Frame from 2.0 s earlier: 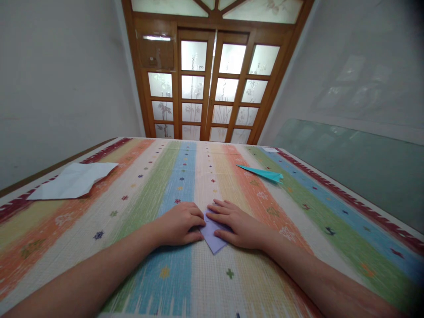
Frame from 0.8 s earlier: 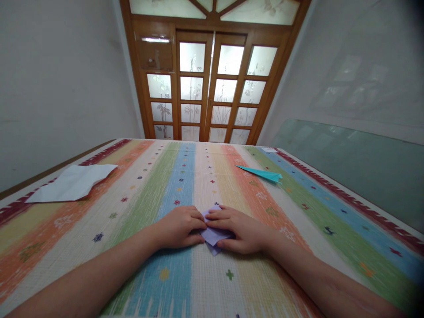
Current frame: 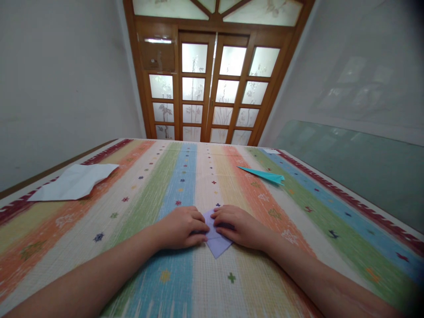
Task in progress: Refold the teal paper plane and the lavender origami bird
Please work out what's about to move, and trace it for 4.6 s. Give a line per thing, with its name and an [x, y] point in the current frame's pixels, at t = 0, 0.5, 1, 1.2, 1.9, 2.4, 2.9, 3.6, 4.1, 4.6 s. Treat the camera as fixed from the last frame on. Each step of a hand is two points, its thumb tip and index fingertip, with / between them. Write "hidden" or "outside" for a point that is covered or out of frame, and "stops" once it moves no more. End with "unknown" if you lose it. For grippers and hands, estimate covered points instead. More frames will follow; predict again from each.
lavender origami paper: [216, 235] [217, 235] [218, 234] [217, 234] [218, 232] [220, 235] [215, 232] [215, 233] [211, 230] [209, 224]
left hand: [207, 241]/[210, 235] [209, 248]/[216, 237] [210, 239]/[216, 234] [209, 236]/[216, 234] [211, 241]/[217, 242] [209, 242]/[211, 238] [206, 231]/[207, 233] [206, 231]/[211, 229] [204, 221]/[205, 208] [201, 210]/[203, 194]
right hand: [219, 230]/[212, 227] [222, 232]/[213, 232] [223, 230]/[216, 227] [224, 226]/[217, 227] [221, 218]/[215, 207] [221, 222]/[220, 213] [220, 221]/[214, 210] [220, 221]/[216, 218] [223, 218]/[221, 219] [226, 219]/[223, 220]

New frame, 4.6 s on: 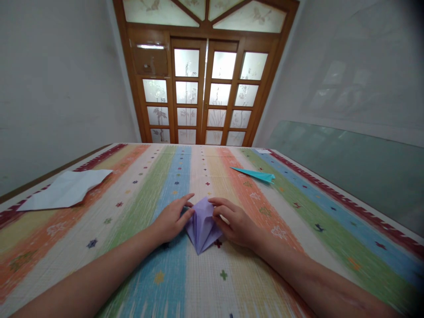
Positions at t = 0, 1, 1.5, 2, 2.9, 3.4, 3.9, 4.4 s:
lavender origami paper: [201, 224] [198, 226] [199, 225] [201, 219] [200, 227] [199, 229] [200, 233] [200, 240]
left hand: [193, 212]/[196, 196] [196, 214]/[195, 214] [198, 213]/[192, 215] [199, 209]/[196, 210] unknown
right hand: [217, 218]/[214, 220] [208, 219]/[204, 215] [205, 218]/[204, 221] [207, 208]/[210, 215] [211, 214]/[205, 214] [212, 217]/[205, 219] [204, 216]/[204, 222] [204, 219]/[204, 226]

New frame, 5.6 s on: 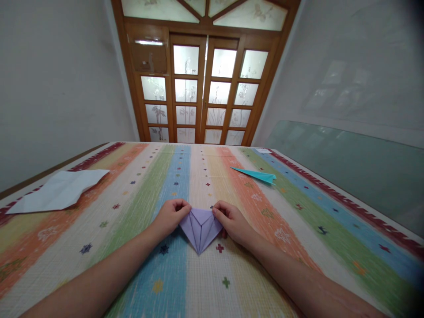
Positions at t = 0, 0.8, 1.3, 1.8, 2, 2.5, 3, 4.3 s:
lavender origami paper: [201, 227] [200, 226] [200, 219] [201, 220] [200, 218] [198, 218] [197, 214] [199, 211]
left hand: [192, 206]/[189, 213] [189, 204]/[187, 211] [187, 204]/[186, 204] [192, 209]/[197, 206] [193, 207]/[195, 202] [190, 206]/[196, 199] [194, 208]/[195, 194] [194, 206]/[196, 194]
right hand: [212, 210]/[214, 217] [213, 210]/[216, 216] [216, 206]/[218, 212] [215, 204]/[216, 210] [216, 205]/[217, 205] [212, 216]/[207, 209] stops

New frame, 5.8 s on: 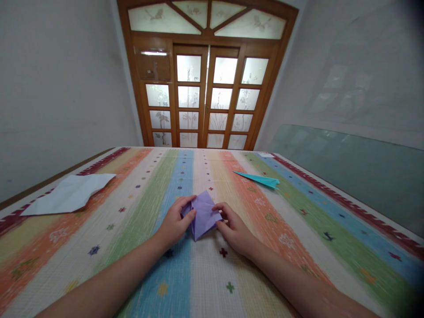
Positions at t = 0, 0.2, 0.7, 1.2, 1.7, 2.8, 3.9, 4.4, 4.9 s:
lavender origami paper: [202, 216] [203, 215] [203, 213] [202, 218] [206, 224] [210, 232] [204, 233] stops
left hand: [195, 210]/[197, 197] [192, 212]/[196, 197] [190, 213]/[196, 199] [192, 212]/[197, 202] [190, 216]/[202, 207] [202, 216]/[204, 206] [196, 216]/[198, 214] [198, 217]/[202, 203] [200, 218]/[198, 194]
right hand: [217, 222]/[212, 213] [221, 220]/[213, 212] [218, 221]/[217, 213] [217, 217]/[220, 217] [222, 225]/[209, 208] [217, 211]/[211, 217] [212, 219]/[205, 205] [210, 223]/[210, 201] [210, 224]/[205, 211]

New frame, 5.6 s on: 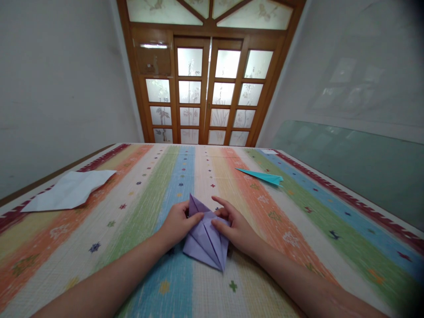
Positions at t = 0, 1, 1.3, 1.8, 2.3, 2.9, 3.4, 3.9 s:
lavender origami paper: [207, 235] [205, 215] [215, 203] [206, 214] [199, 217] [201, 240] [203, 240] [206, 241]
left hand: [203, 214]/[203, 213] [179, 188]/[183, 195] [179, 189]/[178, 202] [201, 207]/[213, 209] [200, 206]/[203, 206] [205, 224]/[203, 221] [198, 221]/[202, 206] [205, 244]/[214, 224]
right hand: [213, 222]/[212, 199] [215, 220]/[218, 193] [221, 208]/[222, 198] [223, 223]/[212, 219] [221, 220]/[216, 203] [214, 228]/[206, 217] [213, 225]/[207, 229] [234, 239]/[215, 240]

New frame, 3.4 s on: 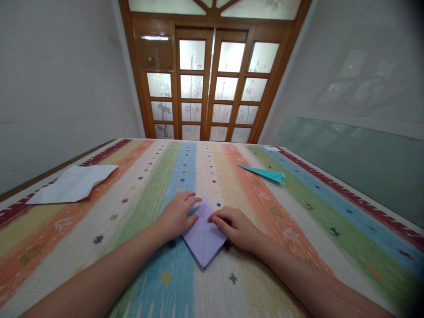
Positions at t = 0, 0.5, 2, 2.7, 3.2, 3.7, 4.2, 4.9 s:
left hand: [199, 216]/[203, 201] [206, 238]/[215, 219] [207, 270]/[214, 211] [208, 243]/[215, 231] [206, 233]/[210, 229] [199, 214]/[200, 203] [196, 215]/[200, 207] [189, 224]/[197, 226]
right hand: [214, 219]/[208, 223] [235, 233]/[215, 234] [213, 222]/[214, 221] [219, 221]/[215, 223] [217, 230]/[211, 231] [214, 245]/[208, 235] [213, 242]/[207, 233] [214, 241]/[207, 232]

